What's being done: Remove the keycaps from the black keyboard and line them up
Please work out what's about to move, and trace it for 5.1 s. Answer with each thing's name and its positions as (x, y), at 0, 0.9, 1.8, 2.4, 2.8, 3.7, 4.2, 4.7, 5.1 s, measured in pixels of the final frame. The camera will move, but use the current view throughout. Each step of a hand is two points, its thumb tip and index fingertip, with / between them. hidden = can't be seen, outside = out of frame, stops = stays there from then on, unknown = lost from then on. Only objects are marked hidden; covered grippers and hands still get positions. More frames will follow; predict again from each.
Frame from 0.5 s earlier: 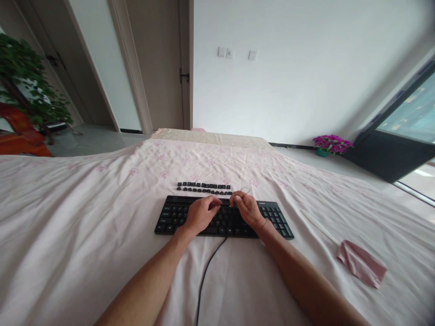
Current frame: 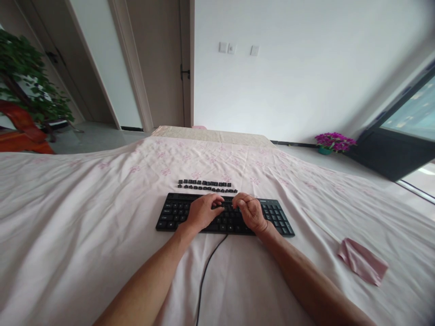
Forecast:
wire keycap puller: (245, 201) (249, 202) hidden hidden (250, 174) (249, 193) (248, 191) (250, 188) (255, 190)
small black keycap: hidden (225, 202) (236, 184) stops
right hand: (239, 199)/(235, 208) (237, 199)/(228, 201) (239, 185)/(238, 185) (237, 183)/(235, 183) (248, 169)/(240, 179) (240, 192)/(240, 201) (236, 191)/(237, 201) (241, 183)/(238, 196) (245, 187)/(239, 200)

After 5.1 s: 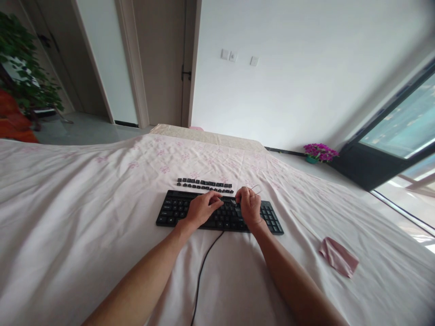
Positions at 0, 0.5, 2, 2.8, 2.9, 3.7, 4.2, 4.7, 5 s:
wire keycap puller: (252, 190) (240, 202) (220, 187) (221, 187) (221, 186) hidden hidden (255, 181) (274, 190)
wide black keycap: hidden hidden (213, 191) (212, 193) (212, 192) (236, 184) stops
left hand: (221, 202)/(221, 197) (219, 203)/(220, 200) (212, 189)/(213, 188) (211, 187)/(213, 190) (212, 189)/(213, 189) (216, 195)/(217, 194) (215, 196)/(217, 195) (214, 191)/(215, 190) (197, 184)/(198, 182)
right hand: (244, 187)/(237, 199) (228, 198)/(223, 206) (212, 189)/(214, 200) (213, 187)/(214, 200) (214, 188)/(216, 200) (241, 184)/(240, 184) (240, 187)/(238, 184) (251, 182)/(253, 190) (271, 189)/(268, 196)

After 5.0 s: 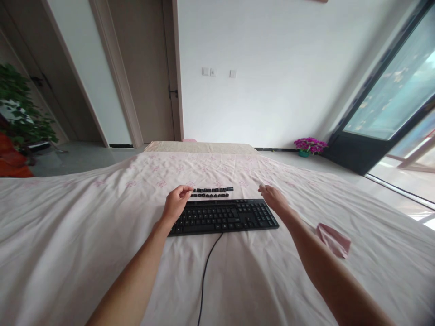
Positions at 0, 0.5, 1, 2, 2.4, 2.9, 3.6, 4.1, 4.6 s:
wire keycap puller: (264, 187) (218, 199) (170, 198) (173, 199) (174, 203) (174, 196) (170, 193) (172, 196) (179, 198)
left hand: (191, 192)/(192, 190) (155, 208)/(160, 204) (161, 215)/(164, 204) (165, 210)/(169, 211) (166, 210)/(169, 209) (163, 212)/(167, 205) (163, 208)/(161, 200) (164, 211)/(164, 197) (162, 207)/(164, 205)
right hand: (260, 187)/(260, 194) (218, 188)/(215, 193) (163, 199)/(168, 201) (158, 205)/(164, 208) (157, 206)/(164, 210) (170, 194)/(171, 203) (163, 202)/(164, 207) (164, 204)/(165, 207) (169, 202)/(171, 203)

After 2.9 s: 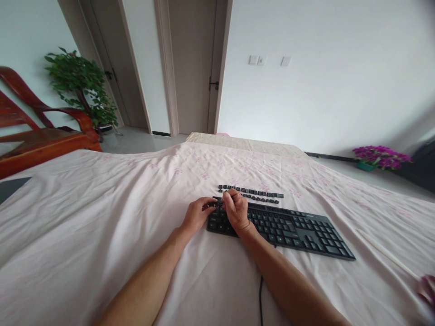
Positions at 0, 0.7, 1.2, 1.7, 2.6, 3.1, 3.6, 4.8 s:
medium-width black keycap: hidden (212, 201) (216, 200) (223, 202) (221, 200) stops
left hand: (213, 208)/(217, 201) (215, 204)/(213, 196) (215, 207)/(217, 193) (218, 203)/(219, 202) (215, 201)/(215, 199) (220, 200)/(218, 200) (217, 200)/(216, 196) (218, 199)/(218, 191)
right hand: (226, 193)/(225, 201) (216, 198)/(215, 203) (217, 201)/(218, 204) (224, 200)/(224, 202) (223, 202)/(221, 200) stops

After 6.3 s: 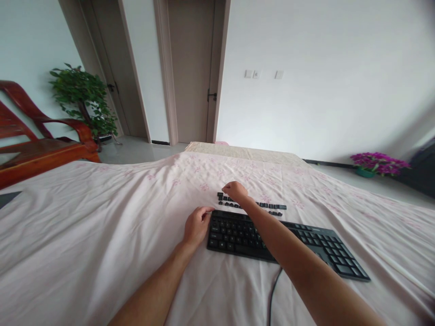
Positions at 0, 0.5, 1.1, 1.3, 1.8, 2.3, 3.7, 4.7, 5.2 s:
wire keycap puller: hidden (234, 210) (226, 209) (227, 212) (234, 218) (238, 222) hidden (240, 202) (235, 212)
small black keycap: hidden hidden hidden hidden hidden (221, 220) (226, 194) stops
left hand: (209, 214)/(214, 209) (210, 216)/(216, 212) (216, 220)/(220, 218) (218, 222)/(222, 220) (223, 226)/(223, 223) (219, 223)/(219, 216) (212, 216)/(213, 207) (212, 218)/(216, 213) (212, 218)/(217, 214)
right hand: (224, 189)/(225, 192) (230, 200)/(229, 207) (221, 212)/(221, 220) (221, 212)/(221, 220) (227, 216)/(222, 222) (227, 220)/(223, 222) (227, 192)/(227, 193) (230, 208)/(227, 216) (223, 214)/(223, 225)

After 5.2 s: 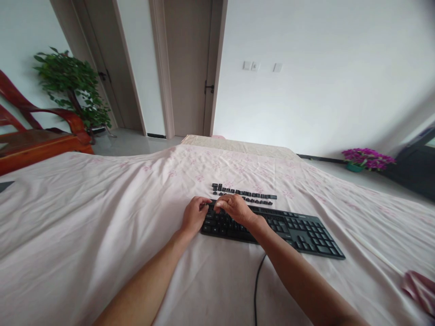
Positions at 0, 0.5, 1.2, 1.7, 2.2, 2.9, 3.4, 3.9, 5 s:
wire keycap puller: (228, 199) (231, 204) (241, 201) (239, 191) (235, 194) (229, 209) (225, 192) hidden hidden
small black keycap: hidden hidden hidden hidden hidden hidden (215, 201) (227, 185) (224, 185)
left hand: (206, 205)/(211, 202) (217, 214)/(222, 211) (223, 212)/(221, 213) (224, 215)/(221, 213) (223, 213)/(222, 212) (215, 208)/(216, 205) (214, 204)/(216, 200) (210, 205)/(214, 199) (208, 205)/(213, 201)
right hand: (216, 201)/(216, 211) (222, 199)/(223, 213) (231, 198)/(223, 213) (235, 190)/(227, 205) (240, 189)/(232, 204) (223, 205)/(215, 221) (216, 201)/(216, 201) (230, 183)/(228, 183) (226, 180)/(227, 183)

